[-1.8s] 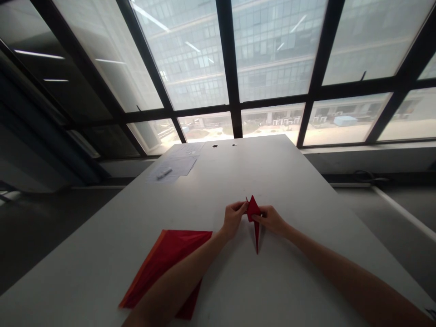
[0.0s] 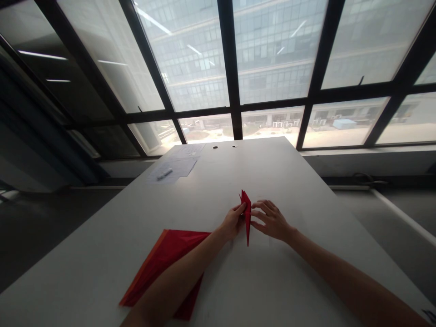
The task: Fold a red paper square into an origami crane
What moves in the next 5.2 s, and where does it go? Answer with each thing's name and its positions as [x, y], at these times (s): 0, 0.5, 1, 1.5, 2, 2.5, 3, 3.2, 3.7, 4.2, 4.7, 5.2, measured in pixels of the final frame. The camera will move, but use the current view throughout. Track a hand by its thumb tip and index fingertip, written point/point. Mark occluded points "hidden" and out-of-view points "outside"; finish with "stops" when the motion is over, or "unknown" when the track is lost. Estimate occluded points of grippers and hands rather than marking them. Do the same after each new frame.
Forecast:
left hand: [247, 204]/[250, 206] [246, 203]/[248, 204] [245, 203]/[247, 204] [245, 203]/[246, 204] [246, 203]/[247, 204] [252, 209]/[253, 209] [255, 215]/[257, 216] [256, 217]/[258, 218] [256, 218]/[258, 218] [259, 217]/[258, 214] [257, 211]/[259, 214] [252, 205]/[255, 209]
right hand: [252, 220]/[248, 216] [252, 219]/[248, 212] [254, 215]/[251, 212] [256, 211]/[253, 209] [256, 209]/[254, 208] [255, 214]/[256, 213] [256, 215]/[258, 215] [256, 215]/[258, 216] [257, 211]/[260, 210] [255, 210]/[255, 211] [257, 206]/[257, 212] [256, 208]/[258, 212]

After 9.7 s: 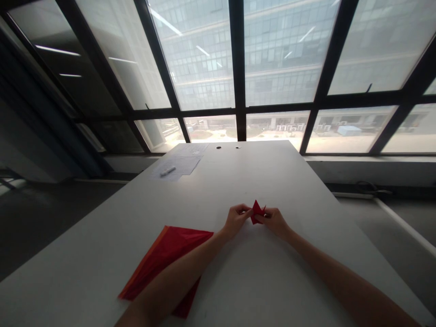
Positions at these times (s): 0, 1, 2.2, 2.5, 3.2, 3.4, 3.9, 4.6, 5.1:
left hand: [254, 211]/[253, 212] [244, 200]/[247, 200] [248, 206]/[249, 202] [254, 211]/[253, 200] [256, 213]/[255, 213] stops
right hand: [255, 216]/[255, 217] [255, 215]/[253, 216] [256, 213]/[254, 214] [258, 213]/[254, 214] [258, 211]/[256, 208] [257, 210]/[256, 210] [258, 208]/[256, 208] [257, 210]/[256, 211] [258, 209]/[257, 212]

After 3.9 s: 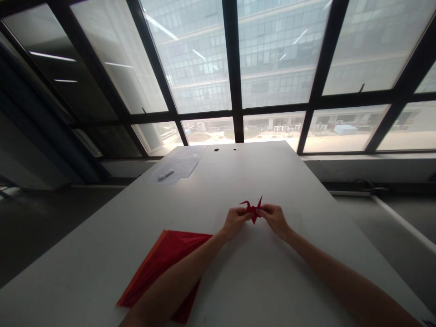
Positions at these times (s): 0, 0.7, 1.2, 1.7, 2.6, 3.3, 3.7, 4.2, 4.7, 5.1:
left hand: [255, 213]/[255, 211] [254, 211]/[254, 211] [254, 212]/[255, 213] [252, 210]/[252, 214] [252, 210]/[251, 213] [251, 210]/[250, 212] [250, 209]/[249, 212] [252, 210]/[250, 213] [249, 205]/[249, 204] [247, 203]/[247, 203]
right hand: [257, 209]/[255, 209] [255, 211]/[254, 212] [257, 210]/[255, 213] [255, 210]/[253, 211] [254, 213]/[251, 214] [252, 214]/[250, 216] [251, 216]/[249, 219] [254, 213]/[251, 216] [258, 209]/[254, 209] [260, 203]/[258, 204]

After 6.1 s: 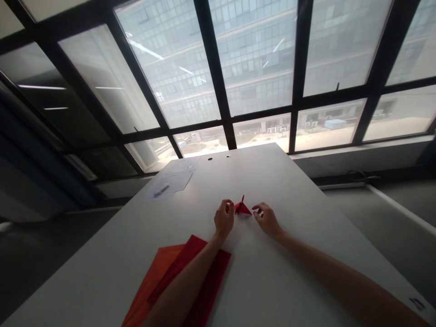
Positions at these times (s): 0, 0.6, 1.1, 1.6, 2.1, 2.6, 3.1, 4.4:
red origami crane: [243, 209] [241, 208] [240, 208] [233, 190] [229, 187] stops
red paper square: [191, 279] [191, 279] [191, 279] [191, 279] [191, 279] [193, 280] [195, 282] [263, 235]
left hand: [233, 203]/[233, 203] [233, 208]/[236, 204] [232, 212]/[232, 198] [222, 211]/[218, 199] [224, 209]/[226, 202] [224, 196]/[224, 188] [225, 195]/[224, 188] [202, 225]/[205, 220]
right hand: [255, 212]/[252, 210] [241, 200]/[239, 201] [240, 199]/[239, 202] [234, 183]/[233, 185] [229, 182]/[229, 182] [239, 191]/[238, 185] [239, 194]/[239, 185] [276, 234]/[266, 220]

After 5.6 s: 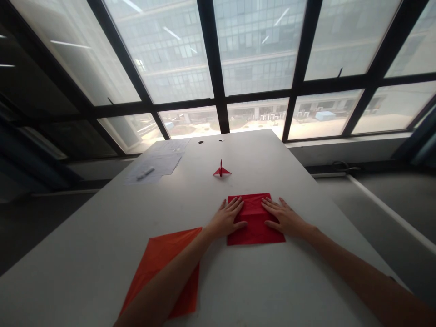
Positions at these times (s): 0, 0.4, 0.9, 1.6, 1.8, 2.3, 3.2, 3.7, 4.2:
red paper square: [254, 218] [254, 216] [254, 216] [254, 210] [248, 212] [253, 217] stops
left hand: [247, 223]/[246, 201] [245, 221]/[245, 201] [243, 216]/[246, 203] [235, 207]/[241, 199] [245, 214]/[248, 204] [249, 222]/[255, 211] unknown
right hand: [266, 222]/[260, 202] [266, 219]/[261, 203] [269, 214]/[262, 206] [268, 213]/[267, 207] [264, 216]/[264, 215] [263, 219]/[257, 215] [264, 219]/[259, 203] stops

